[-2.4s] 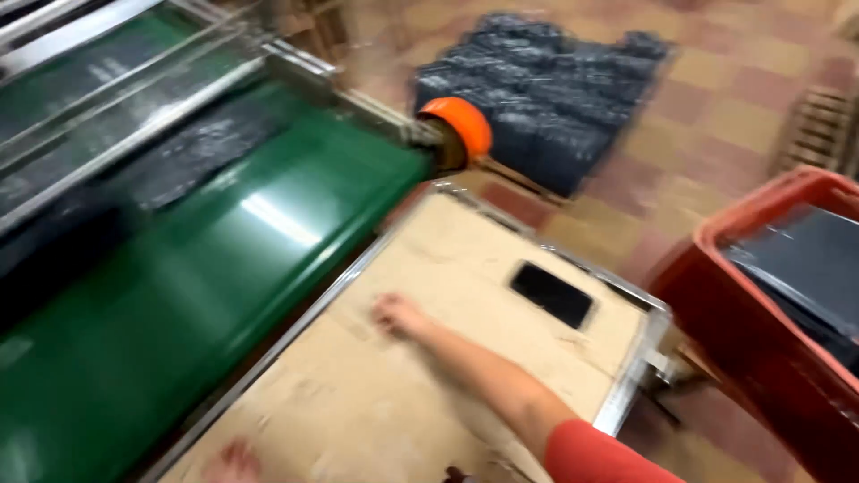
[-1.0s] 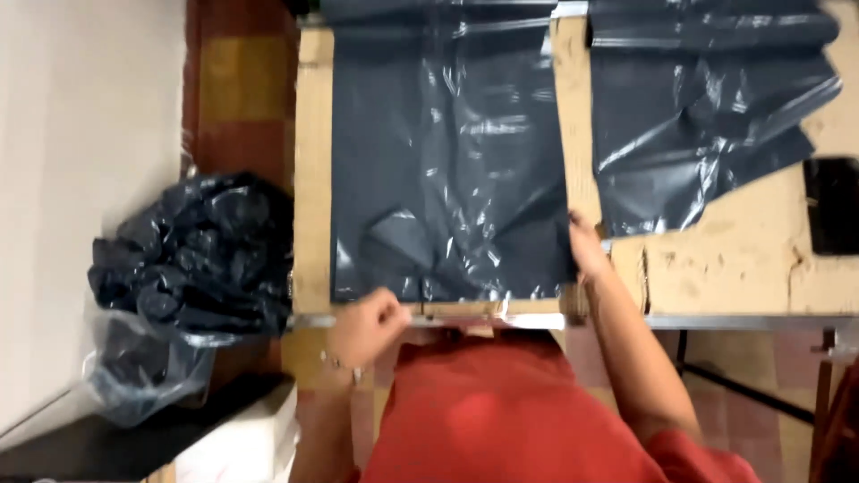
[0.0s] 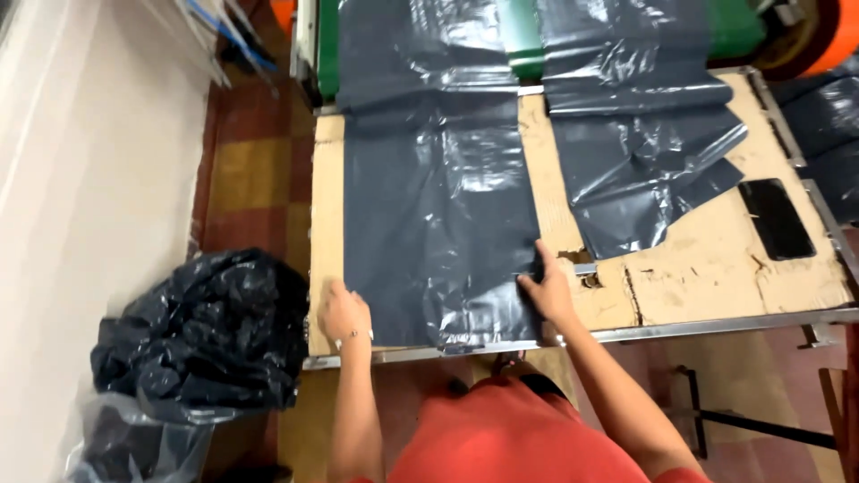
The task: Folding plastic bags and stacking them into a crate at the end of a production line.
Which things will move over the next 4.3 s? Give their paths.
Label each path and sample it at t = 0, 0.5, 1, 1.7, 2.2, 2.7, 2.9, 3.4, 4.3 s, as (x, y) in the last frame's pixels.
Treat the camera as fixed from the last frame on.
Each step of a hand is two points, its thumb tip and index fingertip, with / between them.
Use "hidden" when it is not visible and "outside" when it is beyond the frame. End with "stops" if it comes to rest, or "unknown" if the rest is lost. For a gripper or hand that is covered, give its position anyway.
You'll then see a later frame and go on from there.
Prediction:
dark gray plastic bag stack: (436, 154) (447, 186) (476, 268) (449, 188) (437, 185) (443, 216) (447, 234) (449, 237) (482, 255)
left hand: (357, 293)/(347, 288) (347, 354)/(362, 329) (346, 394)/(341, 395) (387, 262)/(376, 275) (393, 274)/(360, 275) (336, 197)/(355, 204) (358, 215)/(347, 219) (440, 245)/(412, 216) (412, 261)/(402, 265)
right hand: (521, 275)/(536, 240) (565, 252)/(545, 230) (648, 289)/(642, 279) (503, 122)/(512, 123) (474, 130)/(477, 91) (515, 198)/(519, 188) (533, 255)/(523, 244) (452, 232)/(458, 191) (515, 293)/(510, 297)

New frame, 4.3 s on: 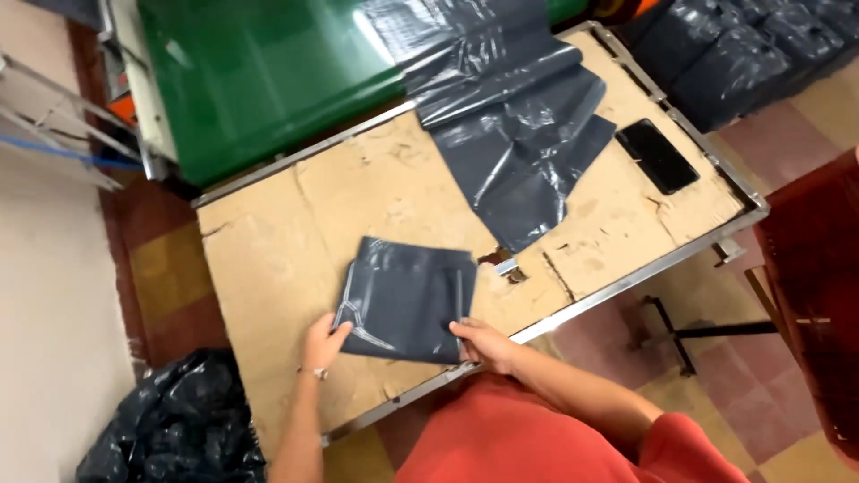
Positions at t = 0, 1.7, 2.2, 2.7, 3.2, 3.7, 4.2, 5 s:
dark gray plastic bag stack: (407, 301) hidden (364, 303) stops
dark gray plastic bag stack: (497, 101) (637, 134) (551, 197) (516, 197) (528, 192) (530, 218) (516, 230) (555, 213)
right hand: (454, 323)/(453, 327) (777, 219)/(768, 217) (704, 140)/(701, 129) (575, 143)/(579, 138) (542, 109)/(543, 76) (619, 192)/(617, 187) outside (590, 275)/(569, 247)

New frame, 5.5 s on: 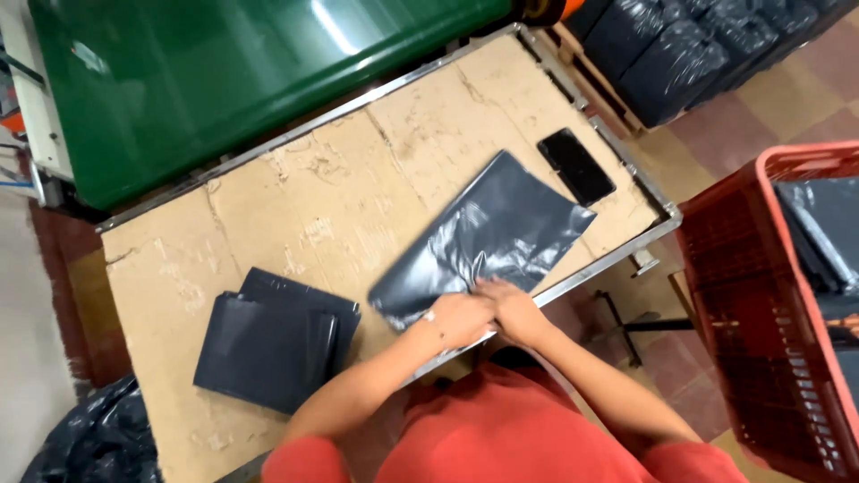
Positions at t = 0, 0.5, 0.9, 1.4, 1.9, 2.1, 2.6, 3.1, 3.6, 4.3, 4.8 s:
dark gray plastic bag stack: (272, 342) (272, 342) (272, 342) (294, 345) (294, 343) (297, 334) (497, 225) (505, 230) (662, 266) outside outside
dark gray plastic bag stack: (483, 241) (525, 240) (529, 237) (505, 236) (505, 236) (505, 236) (505, 236) (509, 238) (677, 287) outside outside
left hand: (491, 323)/(481, 323) (467, 237)/(455, 236) (465, 243)/(447, 244) (226, 341)/(203, 336) (258, 308)/(245, 295) (256, 306)/(249, 294) (443, 213)/(427, 189) (465, 205)/(445, 197) (634, 246)/(648, 229) outside outside/(828, 429)
right hand: (484, 322)/(468, 299) (552, 279)/(553, 284) (565, 275)/(571, 279) (433, 317)/(433, 303) (342, 343)/(343, 303) (349, 335)/(372, 282) (553, 205)/(558, 209) (555, 219)/(567, 217) (675, 270)/(676, 226) outside outside

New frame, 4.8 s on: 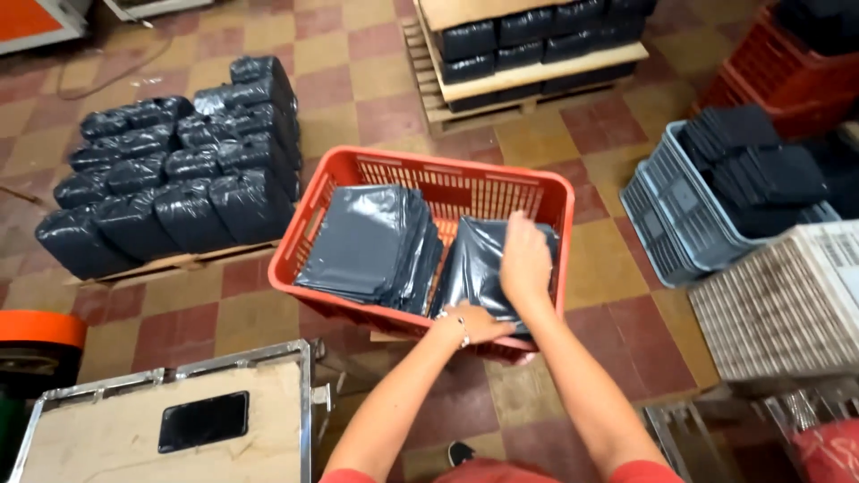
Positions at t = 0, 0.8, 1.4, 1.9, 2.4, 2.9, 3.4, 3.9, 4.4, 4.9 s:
left hand: (522, 323)/(492, 331) (400, 409)/(394, 390) unknown
right hand: (516, 240)/(517, 217) (419, 278)/(414, 256) outside outside outside outside outside outside outside outside

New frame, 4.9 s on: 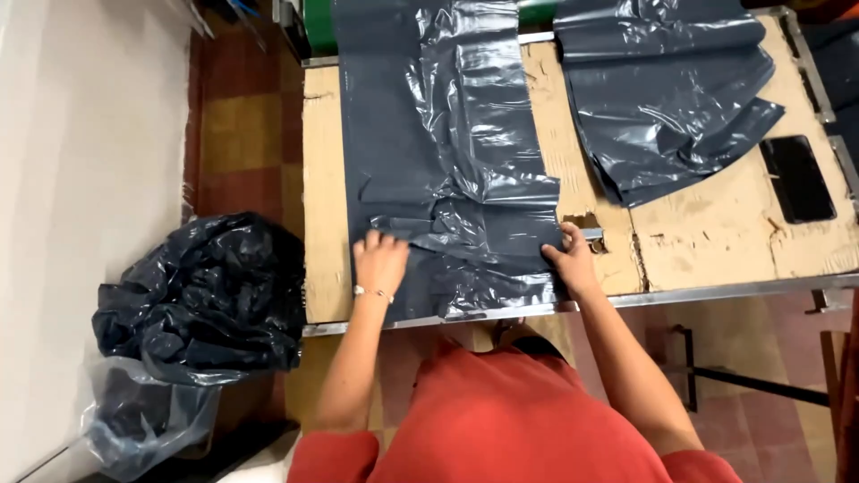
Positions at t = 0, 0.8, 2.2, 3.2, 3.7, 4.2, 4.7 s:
dark gray plastic bag stack: (450, 154) (448, 139) (441, 125) stops
dark gray plastic bag stack: (664, 81) (664, 81) (671, 51) (823, 97) outside (726, 127) (672, 137)
left hand: (405, 254)/(402, 247) (361, 240)/(352, 221) (588, 254)/(569, 262) (657, 240)/(665, 235) (787, 432)/(858, 431) (540, 51)/(582, 56) (549, 133)/(530, 133)
right hand: (545, 246)/(561, 224) (542, 250)/(557, 229) (749, 87)/(773, 83) (837, 172)/(838, 155) outside (808, 59)/(810, 53) (714, 79)/(722, 76)

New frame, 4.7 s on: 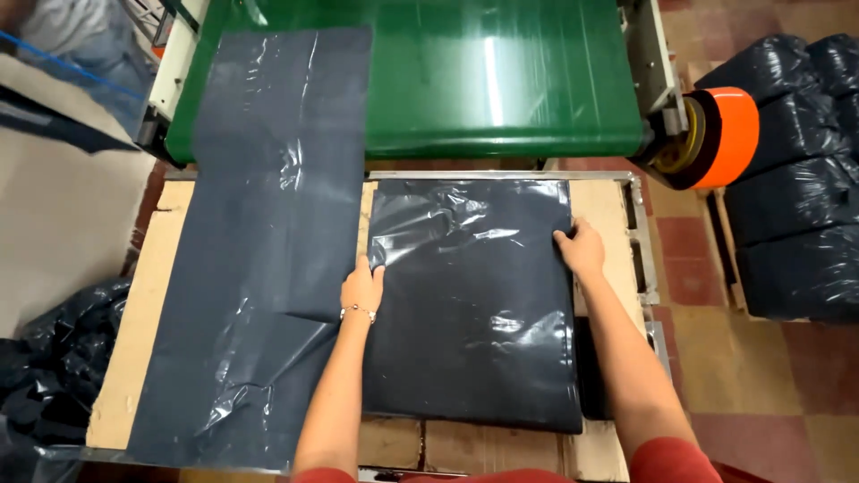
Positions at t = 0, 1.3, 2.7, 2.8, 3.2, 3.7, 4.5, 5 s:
dark gray plastic bag stack: (472, 302) (455, 363) (516, 409) (513, 411) outside outside outside outside
left hand: (381, 268)/(367, 263) (379, 315)/(355, 297) (459, 357)/(444, 352) (475, 359)/(453, 340) outside/(487, 478) outside outside outside
right hand: (556, 232)/(567, 229) (552, 431)/(542, 398) (549, 466)/(537, 458) (555, 473)/(551, 460) outside outside outside outside

